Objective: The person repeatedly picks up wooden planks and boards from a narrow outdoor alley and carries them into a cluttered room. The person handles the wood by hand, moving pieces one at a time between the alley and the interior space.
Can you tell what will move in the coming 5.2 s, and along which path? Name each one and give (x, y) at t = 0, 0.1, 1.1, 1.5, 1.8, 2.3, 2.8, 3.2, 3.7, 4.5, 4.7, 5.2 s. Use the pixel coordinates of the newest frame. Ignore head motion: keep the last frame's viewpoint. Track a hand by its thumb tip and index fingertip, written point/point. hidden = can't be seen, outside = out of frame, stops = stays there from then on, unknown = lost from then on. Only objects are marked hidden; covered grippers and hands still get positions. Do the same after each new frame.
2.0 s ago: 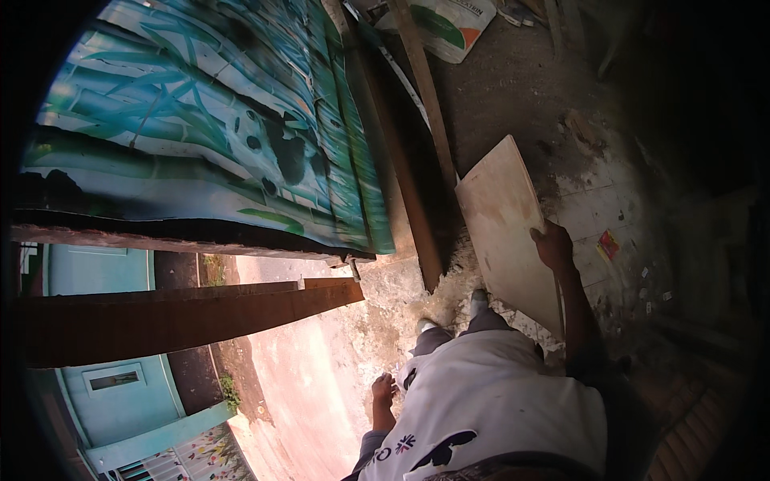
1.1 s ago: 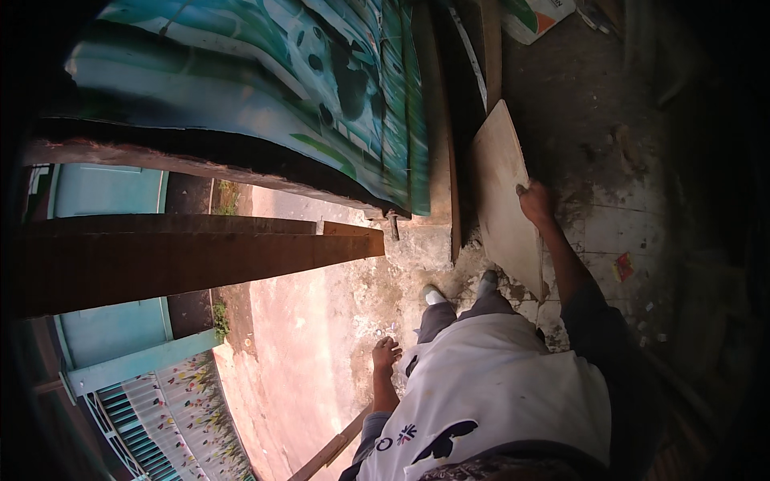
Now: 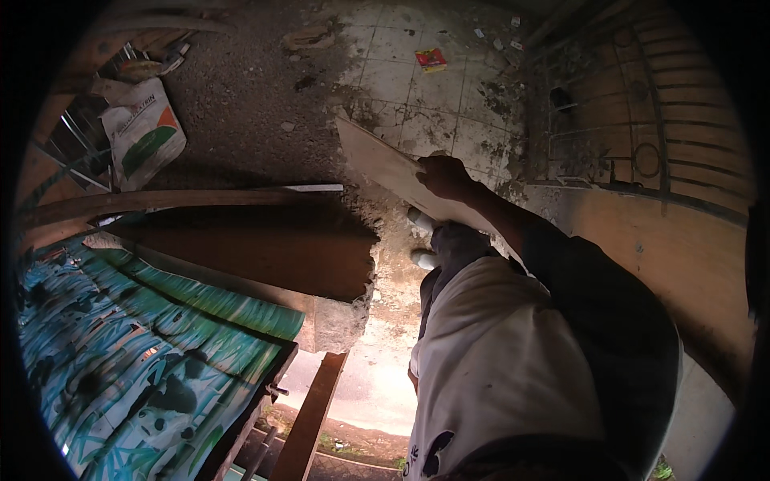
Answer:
square beige plywood board: (403, 178) (420, 172) (542, 127) (545, 121) (545, 121) hidden hidden hidden hidden hidden hidden hidden
left hand: (415, 352)/(416, 349) (411, 350)/(412, 348) (413, 290)/(406, 294) (419, 278)/(415, 279) (433, 287)/(429, 289) (457, 303)/(455, 302) (472, 323)/(472, 319) (473, 336)/(473, 332) (484, 336)/(484, 332) (488, 317)/(488, 312) (490, 310)/(489, 306) (496, 318)/(497, 316)
right hand: (421, 175)/(425, 168) (443, 169)/(448, 161) (575, 116)/(586, 121) (518, 179)/(525, 178) (498, 177)/(503, 176) (485, 157)/(485, 159) (436, 197)/(433, 193) (465, 224)/(463, 222) (458, 270)/(455, 259) (455, 253)/(464, 238) (449, 274)/(456, 252) (326, 452)/(285, 445)

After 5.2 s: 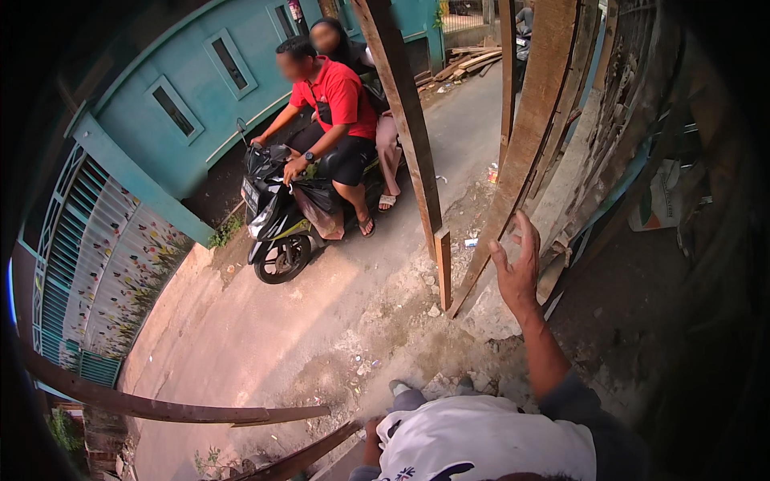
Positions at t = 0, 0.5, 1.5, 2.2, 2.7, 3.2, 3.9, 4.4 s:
left hand: (387, 416)/(384, 416) (363, 405)/(362, 410) (358, 418)/(357, 418) (373, 315)/(374, 317) (336, 203)/(339, 190) (359, 240)/(358, 238) (362, 346)/(364, 347) (368, 344)/(370, 345)
right hand: (491, 245)/(520, 215) (526, 151)/(550, 136) (554, 156)/(560, 145) unknown

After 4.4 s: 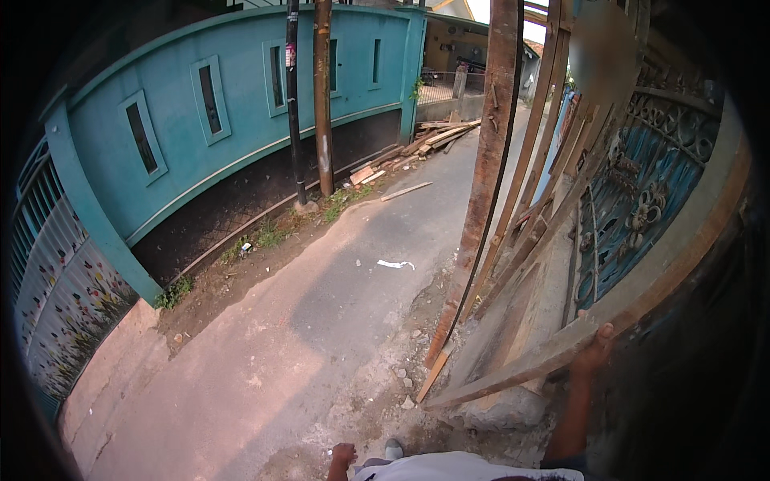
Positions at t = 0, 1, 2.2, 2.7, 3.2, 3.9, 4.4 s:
left hand: (355, 451)/(356, 451) (338, 453)/(340, 453) (339, 427)/(340, 426) outside outside outside (349, 468)/(342, 459)
right hand: (610, 329)/(601, 308) (610, 320)/(608, 305) (615, 310)/(620, 299) (612, 306)/(609, 294) (614, 299)/(616, 294) (615, 304)/(613, 293) (616, 308)/(613, 296)

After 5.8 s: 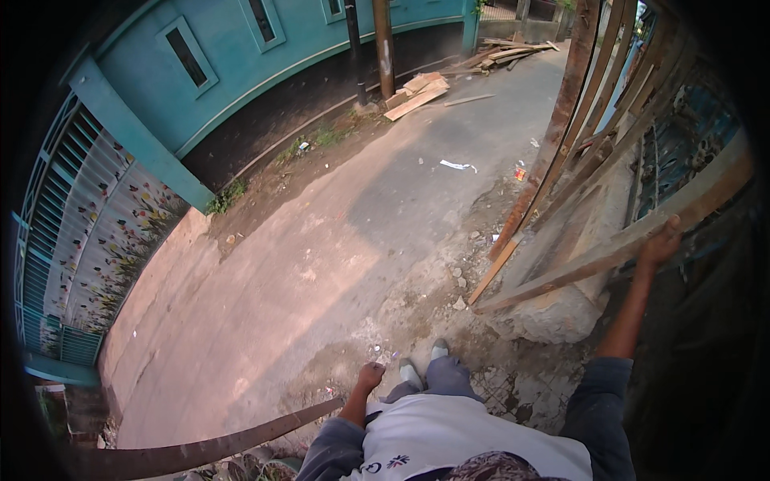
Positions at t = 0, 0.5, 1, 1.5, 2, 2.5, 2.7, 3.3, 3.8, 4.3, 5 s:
right hand: (675, 219)/(670, 212) (676, 213)/(674, 208) (674, 213)/(672, 208) (669, 213)/(672, 207) (669, 211)/(674, 203) (673, 215)/(674, 207) (668, 207)/(670, 200) (665, 215)/(670, 215) (662, 209)/(663, 205) (667, 209)/(669, 203) (670, 213)/(670, 206)

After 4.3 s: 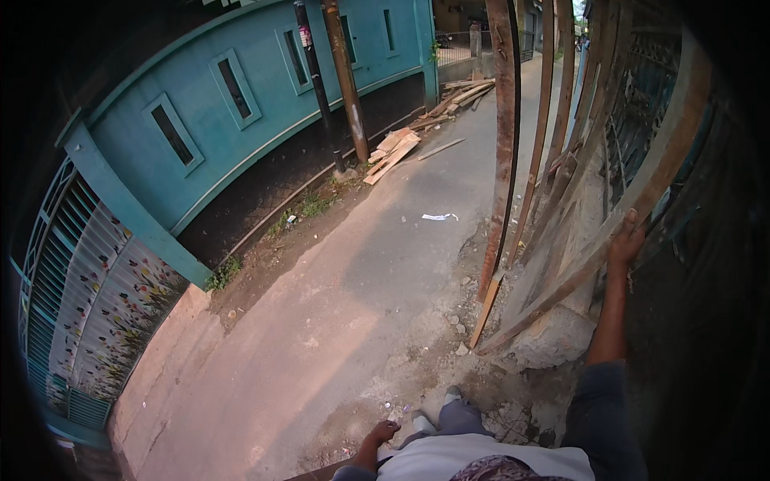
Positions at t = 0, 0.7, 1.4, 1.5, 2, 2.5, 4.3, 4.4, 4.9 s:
left hand: (402, 425)/(398, 424) (404, 423)/(400, 424) (396, 421)/(393, 422) (392, 423)/(389, 425) (371, 375)/(372, 378) (392, 315)/(391, 318) (326, 211)/(328, 214) (326, 212)/(328, 214) (327, 200)/(325, 205)
right hand: (632, 211)/(635, 203) (634, 214)/(637, 206) (640, 212)/(640, 206) (650, 214)/(646, 210) (663, 237)/(653, 228) (662, 242)/(674, 247) (386, 59)/(390, 54) (382, 92)/(387, 90) (376, 197)/(380, 202)

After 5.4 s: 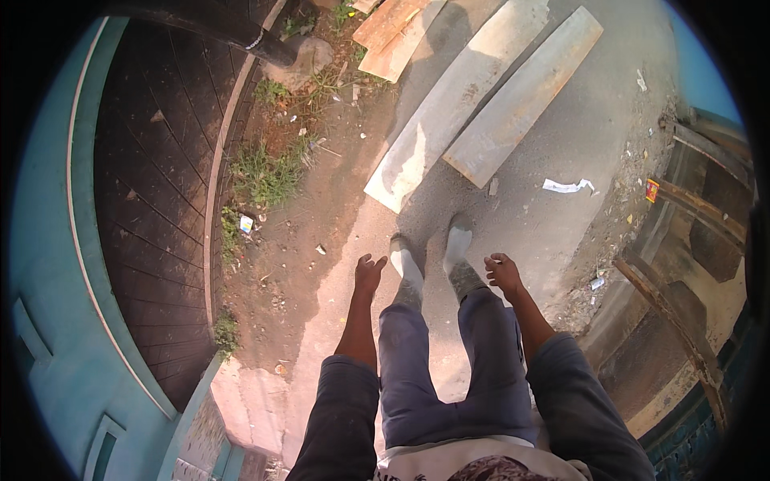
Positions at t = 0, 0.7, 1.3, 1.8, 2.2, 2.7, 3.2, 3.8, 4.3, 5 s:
wide grey plank with rusty stains: (527, 96) (515, 119) (539, 113) (581, 154) (529, 244) (561, 246) (590, 231) (626, 126) (500, 16) (591, 129)
long pale wooden plank: (454, 102) (435, 129) (448, 116) (517, 120) (495, 209) (604, 207) (635, 183) (605, 60) outside (647, 88)
left hand: (384, 260)/(368, 257) (380, 201)/(367, 211) (376, 208)/(377, 207) (458, 274)/(449, 256) (409, 337)/(418, 325) (474, 352)/(478, 336) (543, 245)/(525, 263) (600, 109)/(571, 118) (468, 2)/(452, 23) (570, 102)/(540, 114)
right hand: (485, 262)/(489, 259) (492, 171)/(492, 180) (530, 169)/(526, 166) (578, 306)/(570, 282) (505, 389)/(497, 368) (534, 376)/(522, 355) (593, 379)/(582, 361) (646, 288)/(621, 278) (564, 116)/(537, 131) (634, 334)/(608, 314)

